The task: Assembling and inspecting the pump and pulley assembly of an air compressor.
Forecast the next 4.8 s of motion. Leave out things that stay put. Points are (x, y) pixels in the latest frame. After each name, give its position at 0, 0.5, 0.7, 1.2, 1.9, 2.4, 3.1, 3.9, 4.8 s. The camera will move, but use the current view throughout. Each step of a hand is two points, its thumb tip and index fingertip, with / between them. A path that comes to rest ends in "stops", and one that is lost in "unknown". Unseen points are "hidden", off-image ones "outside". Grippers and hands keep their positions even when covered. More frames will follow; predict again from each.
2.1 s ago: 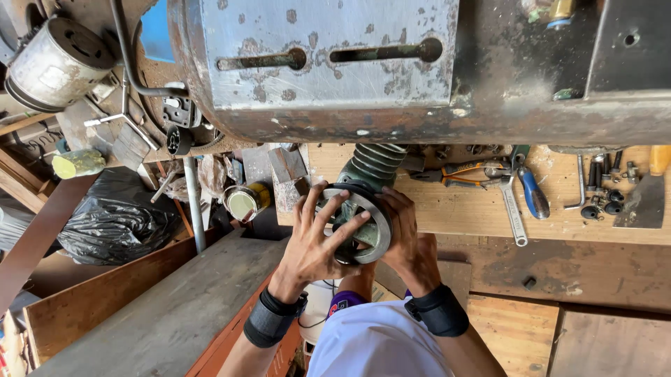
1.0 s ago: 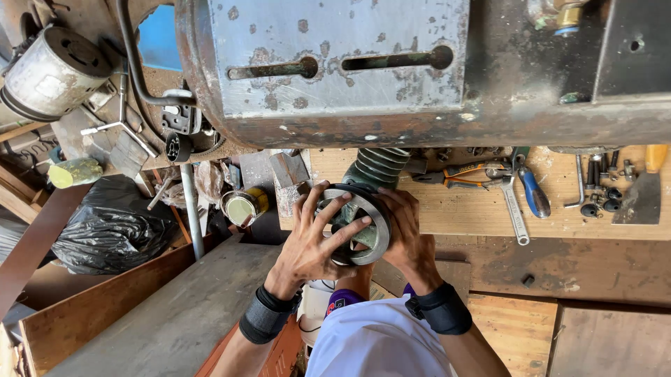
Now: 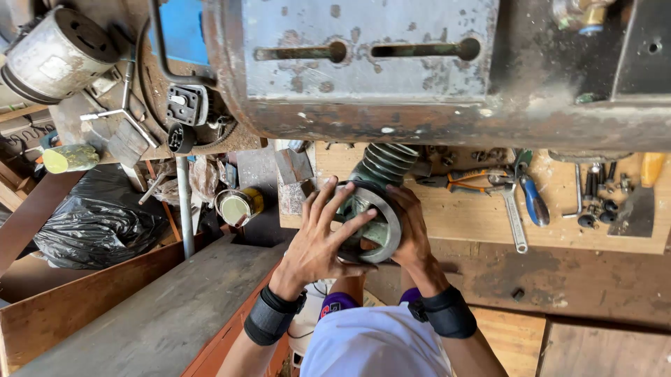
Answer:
green spoked metal pulley wheel with shaft: (363, 223) (361, 218) (365, 222) (370, 223) (374, 216) (372, 217) (370, 216) (375, 213) (374, 220)
left hand: (371, 266)/(375, 210) (337, 223)/(324, 178) (351, 237)/(339, 185) (370, 234)/(350, 198) (371, 225)/(359, 205) (368, 228)/(351, 201) (370, 228)/(352, 201) (375, 225)/(363, 203) (375, 222)/(352, 187)
right hand: (357, 238)/(382, 200) (358, 231)/(383, 191) (360, 237)/(386, 193) (365, 244)/(392, 198) (370, 237)/(386, 194) (377, 238)/(410, 199) (370, 239)/(407, 197) stops

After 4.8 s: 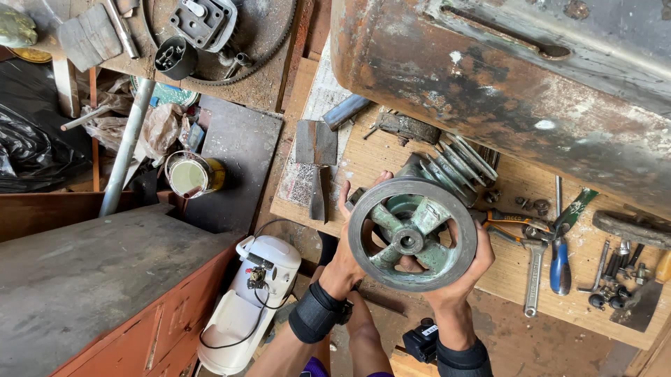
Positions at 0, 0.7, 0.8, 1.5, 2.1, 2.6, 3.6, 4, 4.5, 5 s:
green spoked metal pulley wheel with shaft: (411, 236) (408, 231) (406, 231) (411, 223) (416, 228) (414, 227) (421, 220) (418, 217) (432, 225) (425, 231)
left hand: (404, 239)/(393, 188) (403, 240)/(389, 192) (404, 242)/(390, 190) (406, 239)/(396, 194) (400, 220)/(400, 185) (391, 222)/(401, 195) (393, 218)/(394, 186) (391, 219)/(390, 190) (399, 220)/(403, 183) (396, 222)/(398, 186)
right hand: (401, 261)/(474, 223) (399, 259)/(470, 218) (399, 257)/(471, 219) (394, 239)/(448, 199) (401, 241)/(438, 212) (418, 249)/(453, 222) (417, 244)/(446, 220) (414, 242)/(441, 219) (405, 241)/(430, 219) (406, 237)/(429, 216)

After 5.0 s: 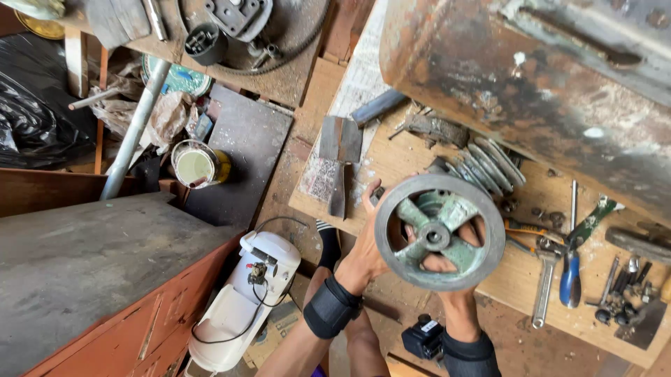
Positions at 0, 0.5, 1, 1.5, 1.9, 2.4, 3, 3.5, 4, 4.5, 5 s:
left hand: (414, 223)/(419, 187) (410, 229)/(417, 196) (411, 226)/(411, 193) (414, 225)/(416, 192) (413, 224)/(412, 187) (408, 228)/(412, 192) (410, 230)/(409, 189) (409, 229)/(407, 195) (405, 233)/(406, 196) (404, 231)/(403, 198) (411, 231)/(416, 198)
right hand: (415, 239)/(439, 220) (399, 228)/(434, 201) (403, 224)/(437, 200) (404, 219)/(434, 195) (403, 218)/(428, 199) (423, 243)/(438, 231) (422, 242)/(433, 231) (398, 228)/(410, 213) (395, 233)/(402, 221) (395, 231)/(414, 212) (401, 231)/(420, 204)

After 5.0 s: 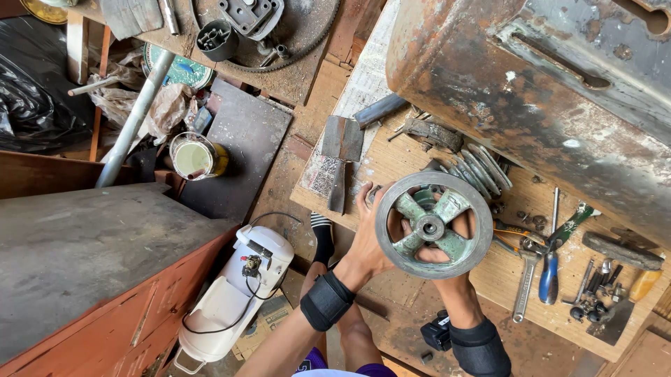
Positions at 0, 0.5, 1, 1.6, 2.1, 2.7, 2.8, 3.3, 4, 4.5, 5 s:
green spoked metal pulley wheel with shaft: (432, 225) (427, 225) (425, 219) (430, 223) (424, 216) (425, 223) (425, 226) (419, 229) (368, 244) (346, 260) (346, 261)
left hand: (409, 226)/(415, 194) (404, 220)/(406, 191) (438, 257)/(414, 189) (439, 259)/(421, 192) (437, 258)/(419, 187) (447, 262)/(419, 190) (448, 260)/(421, 192) (437, 264)/(412, 195) (404, 270)/(380, 218) (390, 272)/(367, 235) (378, 272)/(351, 234)
right hand: (400, 225)/(420, 200) (405, 232)/(425, 197) (439, 266)/(466, 217) (465, 237)/(486, 210) (471, 241)/(480, 213) (411, 252)/(419, 240) (415, 250)/(425, 236) (410, 244)/(462, 219) (427, 242)/(451, 217) (412, 226)/(428, 205) (415, 227)/(426, 211)

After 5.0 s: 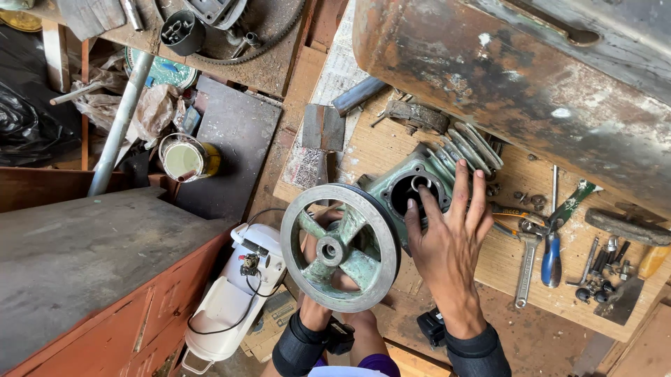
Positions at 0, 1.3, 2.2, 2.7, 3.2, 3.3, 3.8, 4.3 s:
green spoked metal pulley wheel with shaft: (339, 248) (242, 193) (221, 204) (239, 198) (229, 200) (230, 201) (229, 209) (337, 203)
left hand: (372, 258)/(342, 220) (280, 247)/(259, 175) (259, 242)/(230, 185) (250, 255)/(254, 242) (241, 258)/(249, 247) (243, 255)/(248, 246) (271, 253)/(228, 188) (375, 243)/(331, 179)
right hand: (411, 208)/(421, 191) (442, 181)/(447, 181) (433, 172)/(422, 181) (430, 175)/(435, 185) (432, 171)/(427, 182) (436, 169)/(425, 184) (461, 192)/(448, 198) (489, 217)/(496, 194)

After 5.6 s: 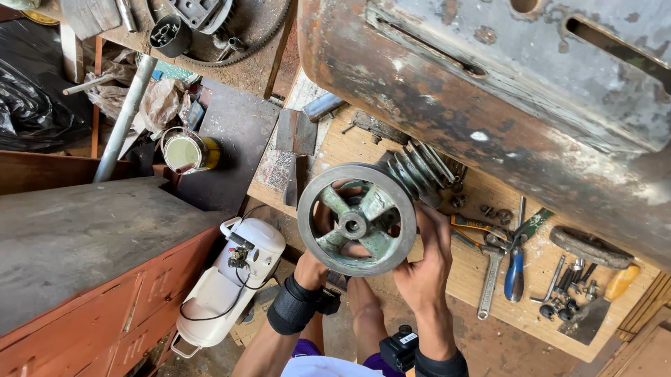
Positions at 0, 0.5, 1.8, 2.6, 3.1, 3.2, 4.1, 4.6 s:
green spoked metal pulley wheel with shaft: (355, 221) (358, 223) (359, 228) (367, 230) (362, 229) (360, 232) (365, 231) (347, 223)
left hand: (369, 249)/(343, 181) (370, 254)/(349, 188) (367, 257)/(354, 194) (365, 257)/(335, 177) (374, 255)/(355, 197) (373, 246)/(355, 199) (381, 246)/(356, 194) (370, 247)/(341, 195)
right hand: (383, 238)/(410, 205) (381, 241)/(406, 214) (369, 241)/(407, 207) (387, 240)/(404, 216) (385, 238)/(399, 214) (383, 241)/(397, 217) (387, 236)/(404, 215) (402, 229)/(408, 214)

